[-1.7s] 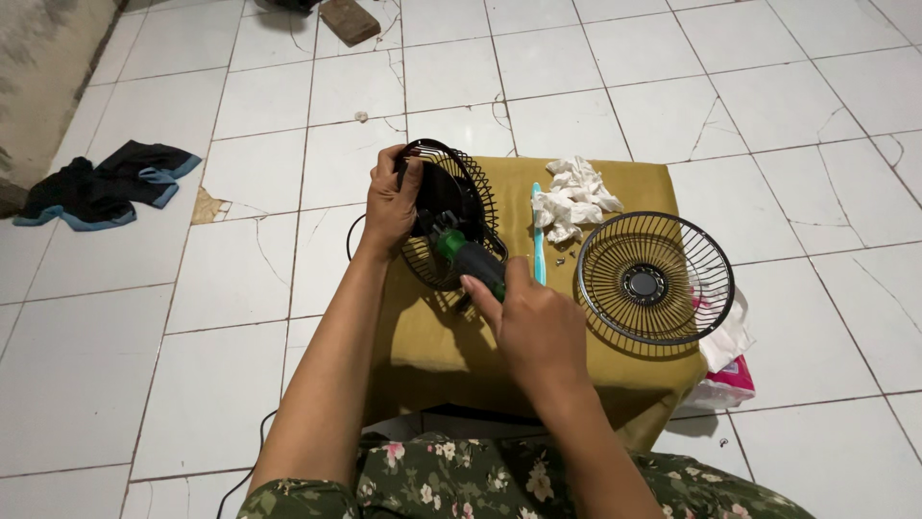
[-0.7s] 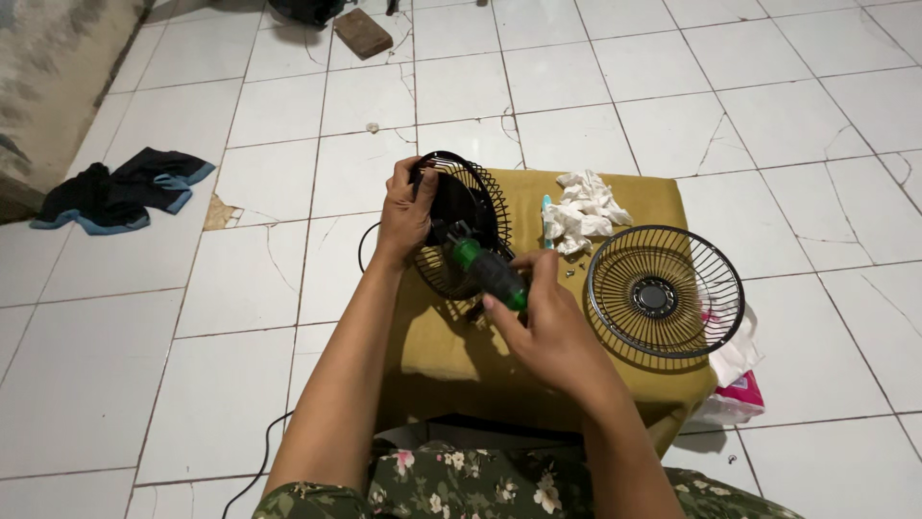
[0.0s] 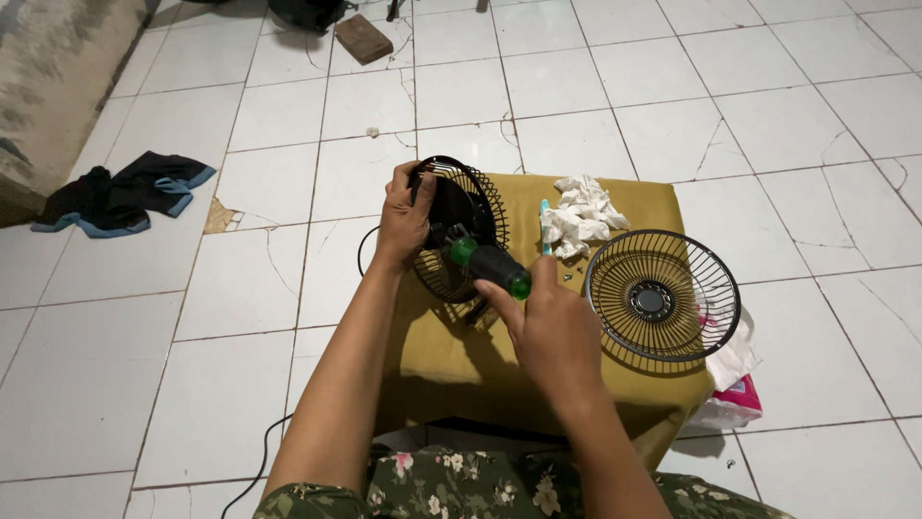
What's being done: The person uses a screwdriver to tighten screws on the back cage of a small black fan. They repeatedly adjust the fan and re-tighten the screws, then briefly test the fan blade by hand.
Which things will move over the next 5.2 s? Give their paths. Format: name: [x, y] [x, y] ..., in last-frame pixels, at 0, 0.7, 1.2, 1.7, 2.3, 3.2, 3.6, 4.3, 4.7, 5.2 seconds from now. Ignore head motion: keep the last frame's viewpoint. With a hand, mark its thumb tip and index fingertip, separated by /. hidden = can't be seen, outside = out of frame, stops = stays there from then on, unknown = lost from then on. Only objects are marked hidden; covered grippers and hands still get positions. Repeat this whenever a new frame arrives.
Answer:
green and black screwdriver: [481, 259] [480, 258] [483, 263] [479, 266] [480, 269] [479, 263] [477, 267] [481, 276] [512, 277] [540, 154]
left hand: [434, 176]/[444, 187] [434, 176]/[444, 181] [438, 179]/[450, 192] [438, 182]/[449, 197] [437, 183]/[450, 199] [439, 183]/[452, 199] [441, 182]/[449, 191] [446, 183]/[456, 204] [440, 180]/[449, 191] [461, 198]/[430, 171]
right hand: [485, 288]/[534, 288] [488, 284]/[531, 258] [495, 283]/[534, 258] [477, 303]/[518, 264] [478, 295]/[508, 265] [481, 293]/[515, 253] [482, 291]/[515, 281] [518, 268]/[487, 312] [541, 285]/[520, 315] [555, 178]/[540, 194]

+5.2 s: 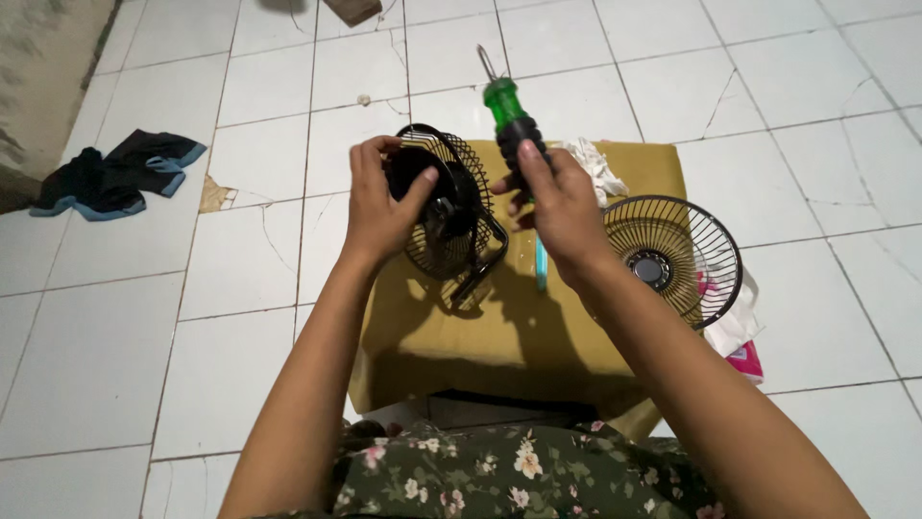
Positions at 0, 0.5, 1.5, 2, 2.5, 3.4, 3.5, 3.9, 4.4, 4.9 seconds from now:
green and black screwdriver: [510, 120] [476, 107] [474, 109] [476, 107] [473, 108] [520, 139] [515, 176] [511, 210] [518, 220] [518, 220]
left hand: [431, 174]/[397, 145] [423, 216]/[383, 145] [430, 212]/[384, 147] [431, 209]/[380, 149] [425, 211]/[379, 149] [417, 214]/[379, 145] [430, 212]/[381, 143] [443, 205]/[387, 142] [410, 189]/[395, 164] [408, 189]/[404, 171]
right hand: [527, 148]/[514, 165] [491, 140]/[486, 148] [487, 136]/[488, 146] [488, 136]/[490, 145] [486, 136]/[487, 145] [520, 156]/[535, 173] [512, 184]/[541, 193] [506, 235]/[538, 219] [419, 259]/[446, 213] [399, 265]/[448, 212]

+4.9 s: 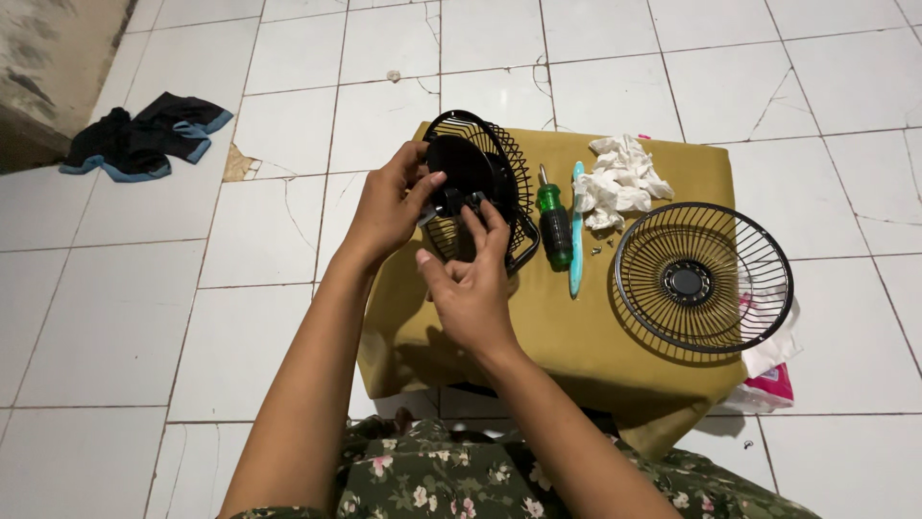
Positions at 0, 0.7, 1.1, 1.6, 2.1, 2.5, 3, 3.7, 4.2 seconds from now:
right hand: [426, 256]/[481, 203] [416, 254]/[483, 203] [414, 255]/[481, 203] [416, 250]/[487, 202] [411, 254]/[490, 203] [406, 260]/[490, 204] [403, 260]/[495, 203] [406, 263]/[488, 211] [413, 259]/[485, 206]

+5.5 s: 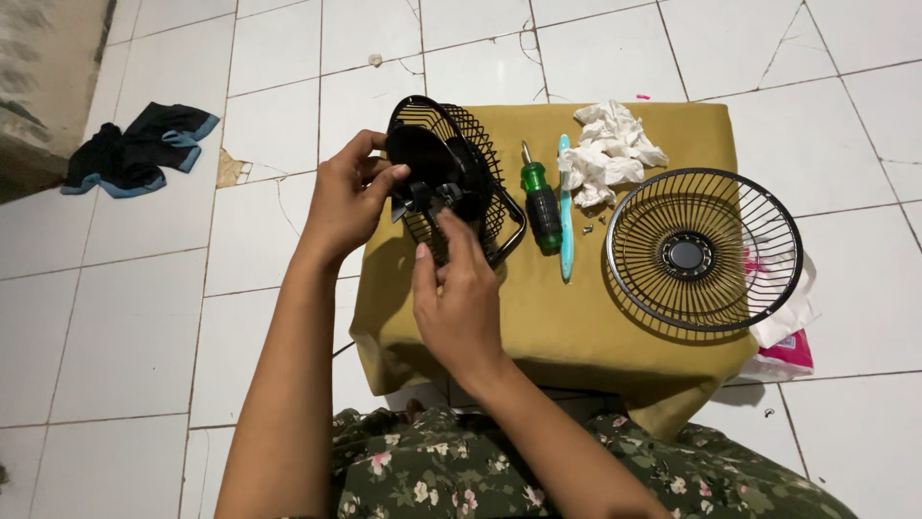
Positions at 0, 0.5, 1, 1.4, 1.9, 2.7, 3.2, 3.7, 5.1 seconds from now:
small black desk fan: [449, 180] [451, 181] [451, 181] [452, 180] [454, 180] [447, 181] [414, 202] [404, 201] [410, 220]
left hand: [404, 170]/[399, 155] [403, 170]/[401, 156] [405, 171]/[402, 157] [407, 170]/[401, 158] [407, 173]/[402, 159] [461, 225]/[402, 118] [380, 212]/[378, 163] [368, 222]/[381, 163] [380, 186]/[388, 172]
right hand: [424, 250]/[441, 215] [405, 253]/[450, 202] [401, 253]/[453, 192] [394, 260]/[454, 199] [398, 263]/[454, 199] [491, 171]/[480, 156] [447, 202]/[441, 166] [427, 178]/[367, 107] [403, 160]/[424, 164]

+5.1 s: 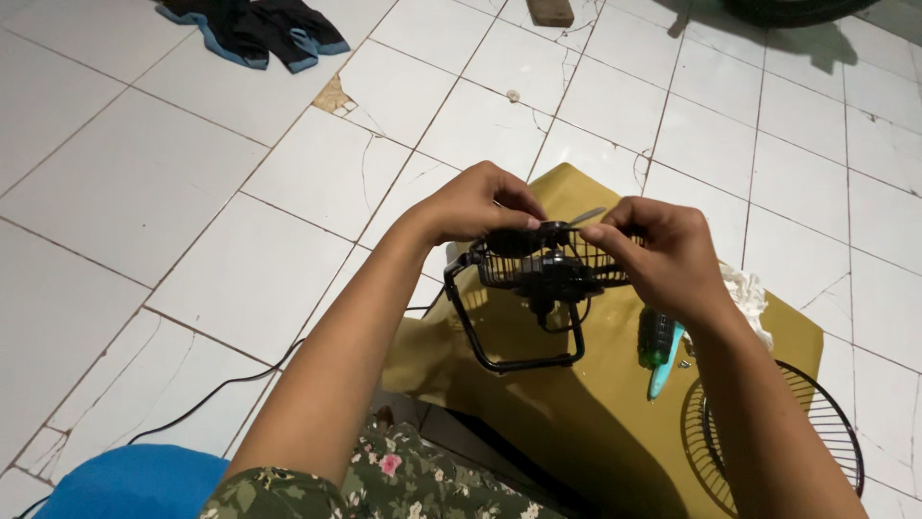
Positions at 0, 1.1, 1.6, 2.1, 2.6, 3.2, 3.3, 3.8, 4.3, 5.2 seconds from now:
small black desk fan: [543, 274] [561, 265] [562, 266] [553, 266] [548, 272] [522, 275] stops
left hand: [529, 227]/[538, 219] [535, 232]/[551, 220] [521, 235]/[547, 223] [521, 234]/[543, 222] [519, 240]/[542, 227] [501, 236]/[527, 228] [501, 235]/[526, 229] [502, 235]/[526, 227] [508, 249]/[533, 228] [512, 250]/[529, 233]
right hand: [588, 230]/[599, 243] [632, 186]/[632, 207] [631, 182]/[625, 204] [615, 188]/[611, 204] [603, 200]/[599, 217] [578, 248]/[562, 235] [579, 251]/[563, 238] [597, 254]/[587, 238] [602, 242]/[586, 233] [602, 243]/[588, 234]

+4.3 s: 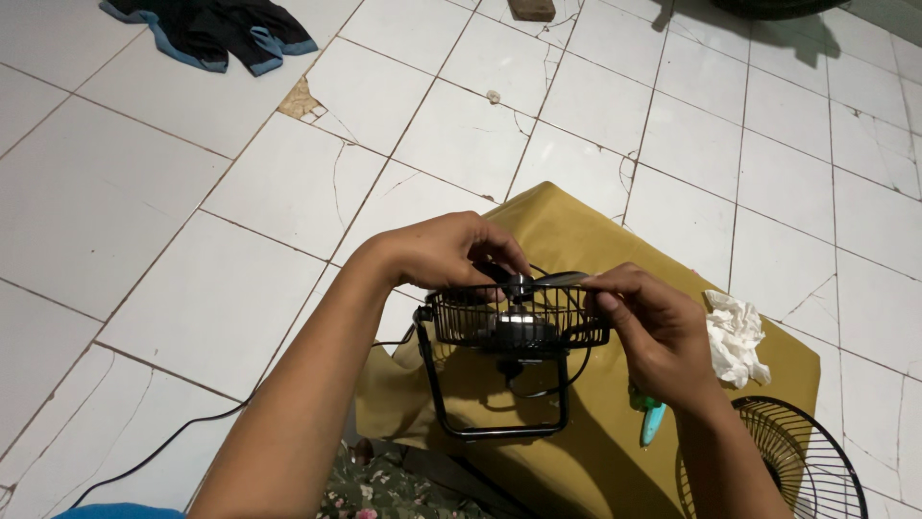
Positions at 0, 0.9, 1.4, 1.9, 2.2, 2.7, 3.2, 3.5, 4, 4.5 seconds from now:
small black desk fan: [514, 326] [515, 328] [513, 327] [515, 326] [514, 324] [505, 344] [524, 322] [527, 315] [539, 302] [529, 296]
green and black screwdriver: [638, 395] [638, 395] [638, 395] [638, 395] [638, 395] [638, 395] [638, 395] [638, 395] [641, 357] [646, 398]
left hand: [496, 300]/[524, 273] [500, 298]/[519, 276] [495, 294]/[516, 275] [499, 292]/[507, 276] [494, 293]/[507, 279] [493, 304]/[511, 294] [513, 327]/[517, 219] [521, 326]/[546, 249] [531, 304]/[535, 258] [526, 279]/[533, 246]
right hand: [601, 300]/[584, 288] [602, 301]/[587, 289] [599, 299]/[584, 288] [600, 295]/[586, 281] [601, 294]/[586, 281] [577, 289]/[573, 317] [557, 262]/[599, 286] [615, 244]/[616, 252] [620, 353]/[651, 337] [600, 362]/[600, 349]

